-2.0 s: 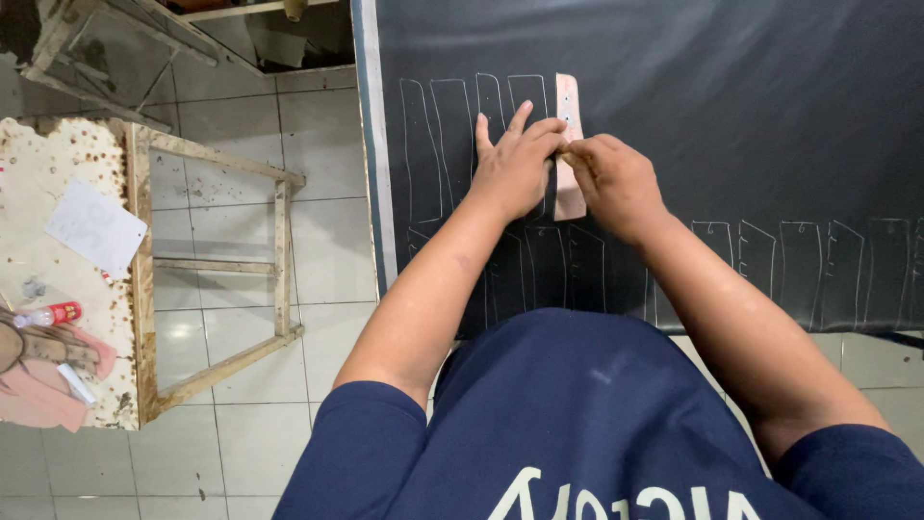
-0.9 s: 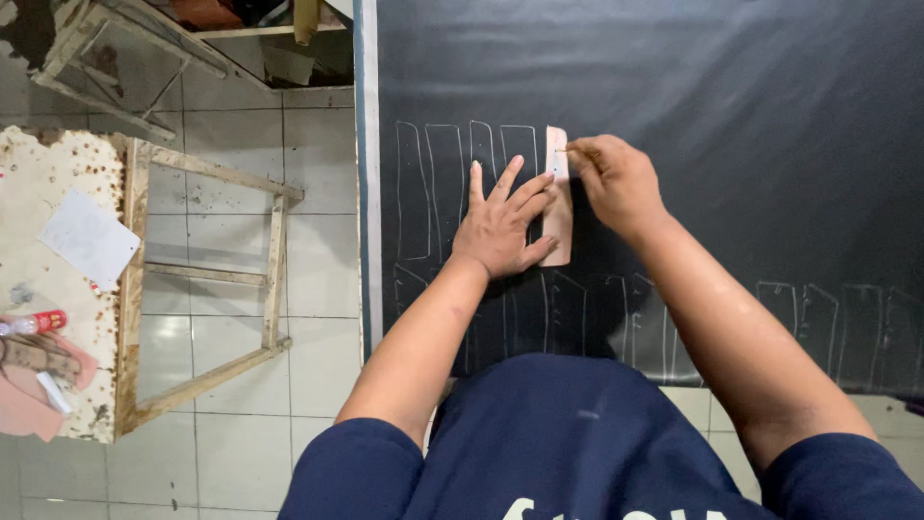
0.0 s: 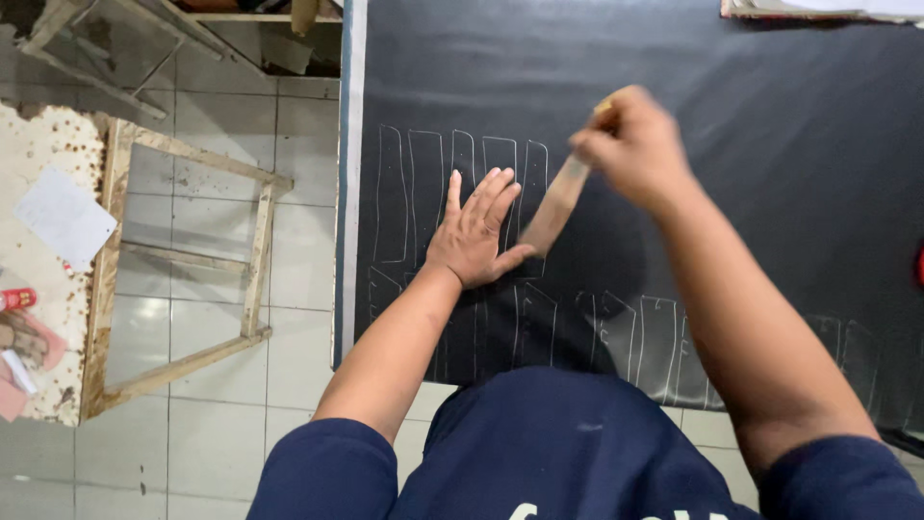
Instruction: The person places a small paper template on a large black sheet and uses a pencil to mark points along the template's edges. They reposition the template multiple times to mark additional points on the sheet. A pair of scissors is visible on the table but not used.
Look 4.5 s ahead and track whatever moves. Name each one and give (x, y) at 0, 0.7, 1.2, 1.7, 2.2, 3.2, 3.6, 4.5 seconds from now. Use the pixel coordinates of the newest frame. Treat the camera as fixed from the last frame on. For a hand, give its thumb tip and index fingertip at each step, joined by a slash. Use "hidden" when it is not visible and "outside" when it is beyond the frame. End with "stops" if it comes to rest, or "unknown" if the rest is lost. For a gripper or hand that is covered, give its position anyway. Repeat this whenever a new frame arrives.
pink paper template: (556, 204) (577, 211) stops
thin marking pencil: (602, 108) hidden hidden hidden hidden (568, 160) (569, 145) (594, 289)
left hand: (532, 250)/(515, 182) (558, 271)/(556, 212) (558, 279)/(560, 222) (558, 279)/(560, 223) (556, 281)/(567, 245) (572, 275)/(568, 255) (572, 271)/(569, 259) (566, 273)/(574, 240)
right hand: (579, 134)/(599, 121) (585, 264)/(596, 226) (579, 268)/(587, 228) (578, 270)/(587, 229) (579, 267)/(587, 231) (564, 163)/(569, 157) (568, 143)/(572, 139) (586, 291)/(590, 285)

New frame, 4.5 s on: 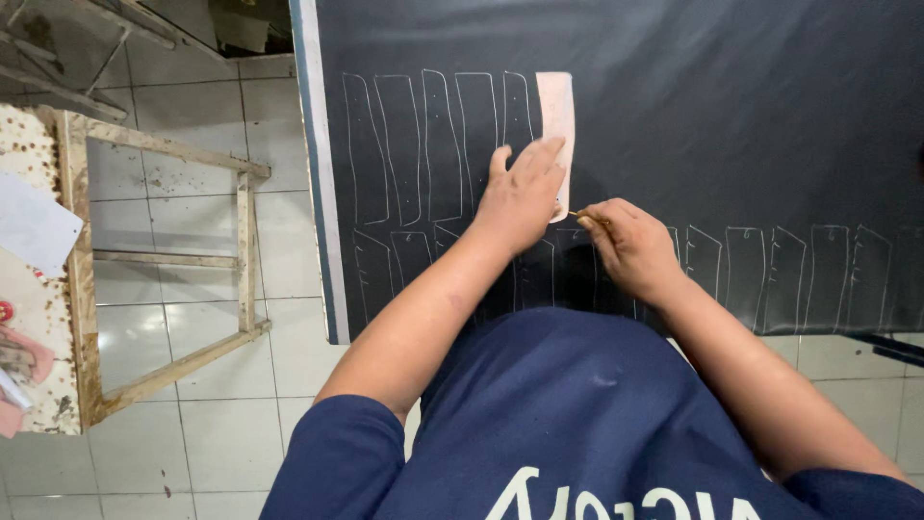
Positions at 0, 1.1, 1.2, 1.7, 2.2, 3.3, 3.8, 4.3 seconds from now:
pink paper template: (560, 144) (560, 146) (559, 147) (556, 146) (526, 117) (598, 151) stops
thin marking pencil: (589, 217) (577, 175) (579, 179) (574, 206) (644, 199) (633, 188) (632, 193) (631, 197)
left hand: (558, 208)/(563, 170) (534, 163)/(557, 151) (534, 164)/(557, 155) (552, 169)/(557, 158) (517, 163)/(498, 129) (576, 210)/(582, 165) stops
right hand: (581, 220)/(585, 214) (575, 172)/(579, 167) (577, 179)/(580, 173) (567, 211)/(567, 202) (635, 202)/(618, 199) (608, 196)/(619, 181) (609, 200)/(615, 181) (606, 207)/(614, 181)

